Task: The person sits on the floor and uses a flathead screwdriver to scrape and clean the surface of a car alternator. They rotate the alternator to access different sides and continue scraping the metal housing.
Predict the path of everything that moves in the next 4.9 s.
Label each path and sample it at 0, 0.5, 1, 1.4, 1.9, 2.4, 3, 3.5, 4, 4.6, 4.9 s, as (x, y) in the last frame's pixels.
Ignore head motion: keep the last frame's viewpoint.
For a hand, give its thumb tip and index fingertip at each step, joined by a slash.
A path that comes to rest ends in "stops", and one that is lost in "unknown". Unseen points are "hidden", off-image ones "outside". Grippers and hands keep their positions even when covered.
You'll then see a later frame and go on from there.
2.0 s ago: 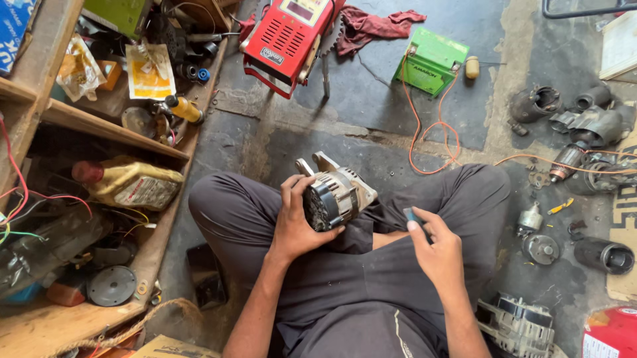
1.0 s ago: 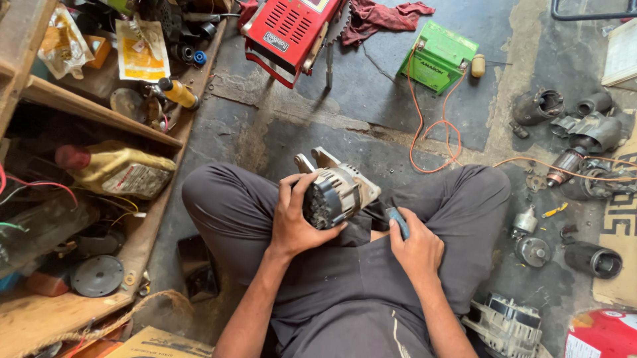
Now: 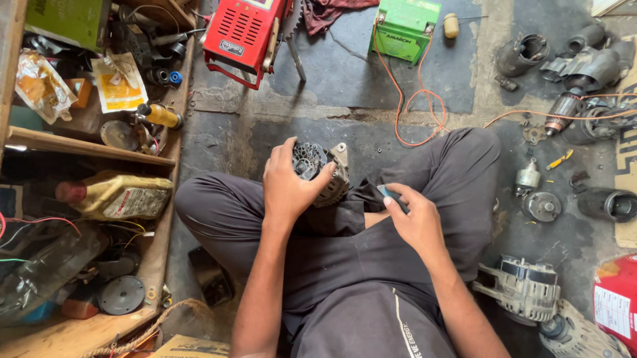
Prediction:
blue flat scraping tool: (391, 198) (360, 175) (357, 172) (349, 167) (349, 167) (354, 172) (354, 178) (356, 182) (354, 177) stops
left hand: (331, 165)/(294, 138) (328, 175)/(300, 137) (327, 176)/(299, 137) (327, 164)/(304, 138) (327, 166)/(309, 140) stops
right hand: (387, 199)/(390, 185) (361, 185)/(358, 157) (360, 182)/(354, 163) (355, 177)/(353, 168) (356, 174)/(355, 172) (357, 181)/(357, 174) (357, 190)/(355, 177) (356, 196)/(354, 184) (361, 190)/(360, 180) (355, 182)/(358, 179) (358, 182)/(361, 172)

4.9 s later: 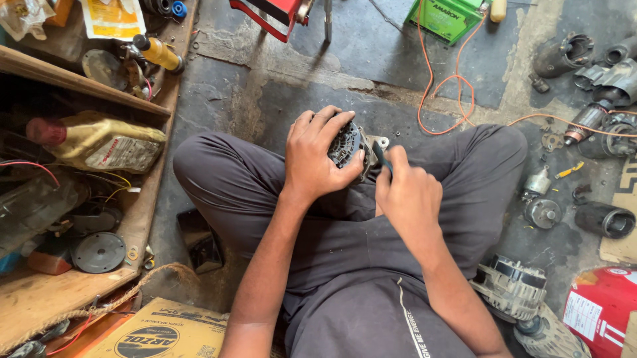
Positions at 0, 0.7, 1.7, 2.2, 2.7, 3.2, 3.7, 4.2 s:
right hand: (384, 166)/(389, 156) (381, 164)/(387, 152) (383, 163)/(389, 153) (385, 166)/(389, 157) (386, 163)/(389, 156) (386, 170)/(390, 159) (390, 177)/(392, 168) (390, 179)/(393, 170)

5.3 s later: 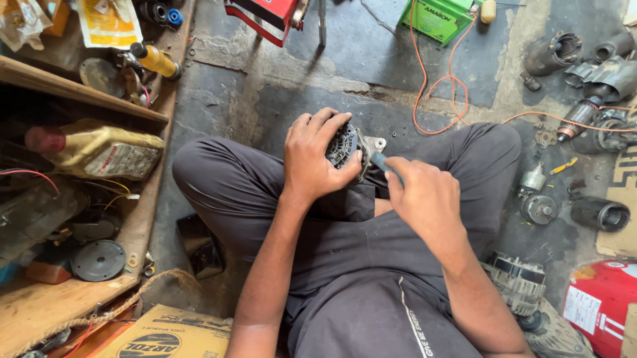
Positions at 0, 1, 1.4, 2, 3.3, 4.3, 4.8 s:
blue flat scraping tool: (385, 166) (392, 164) (383, 159) (384, 161) (383, 149) (388, 147) (384, 142)
right hand: (388, 172)/(388, 163) (392, 170)/(390, 158) (388, 169)/(390, 159) (386, 170)/(387, 159) (386, 153)/(389, 144) stops

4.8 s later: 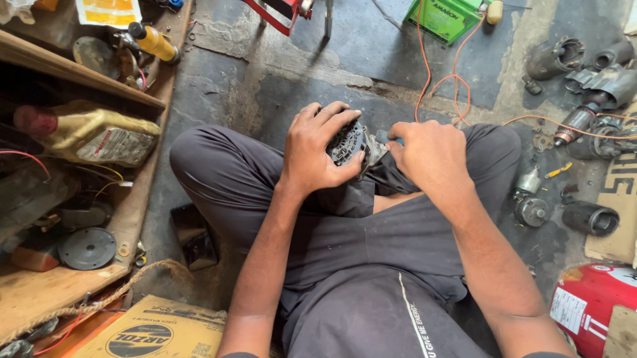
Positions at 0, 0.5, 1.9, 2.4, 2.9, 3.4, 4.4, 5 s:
blue flat scraping tool: (390, 139) (392, 140) (389, 157) (386, 163) (392, 165) (395, 171) (433, 177) (414, 178)
right hand: (390, 147)/(394, 139) (391, 144)/(395, 137) (396, 163)/(396, 157) (391, 166)/(394, 158) (390, 169)/(395, 163) (391, 176)/(394, 168) (426, 179)/(436, 166) (411, 183)/(417, 169)

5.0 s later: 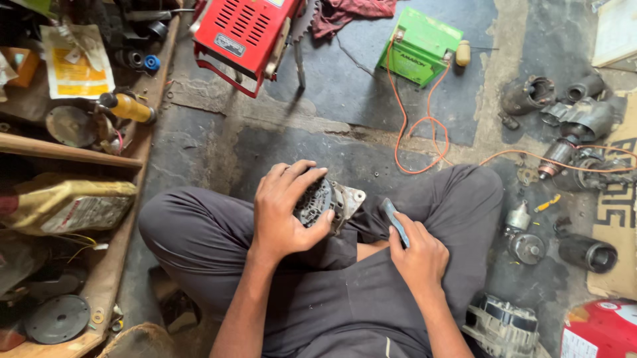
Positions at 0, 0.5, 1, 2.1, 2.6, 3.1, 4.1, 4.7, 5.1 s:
silver alternator with black end cover: (322, 203) (322, 201) (325, 203) (307, 203) (322, 200) stops
blue flat scraping tool: (396, 222) (383, 233) (379, 229) (349, 202) (350, 200) (347, 199) (353, 200) (344, 198) (349, 202)
left hand: (329, 211)/(322, 169) (327, 208)/(319, 168) (333, 220)/(324, 167) (309, 205)/(281, 178) (329, 203)/(301, 174) stops
right hand: (394, 226)/(398, 212) (377, 236)/(385, 222) (374, 233)/(382, 218) (348, 215)/(350, 198) (352, 215)/(353, 196) (353, 209)/(350, 193) (354, 203)/(353, 186) (352, 205)/(350, 190) (349, 201)/(346, 184)

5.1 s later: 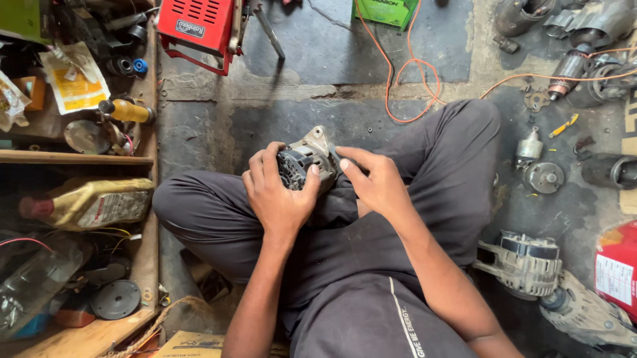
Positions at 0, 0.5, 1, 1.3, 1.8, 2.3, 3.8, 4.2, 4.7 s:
blue flat scraping tool: (339, 160) (333, 153) (336, 154) (338, 153) (333, 149) (332, 147) (339, 156) (335, 151) (339, 155)

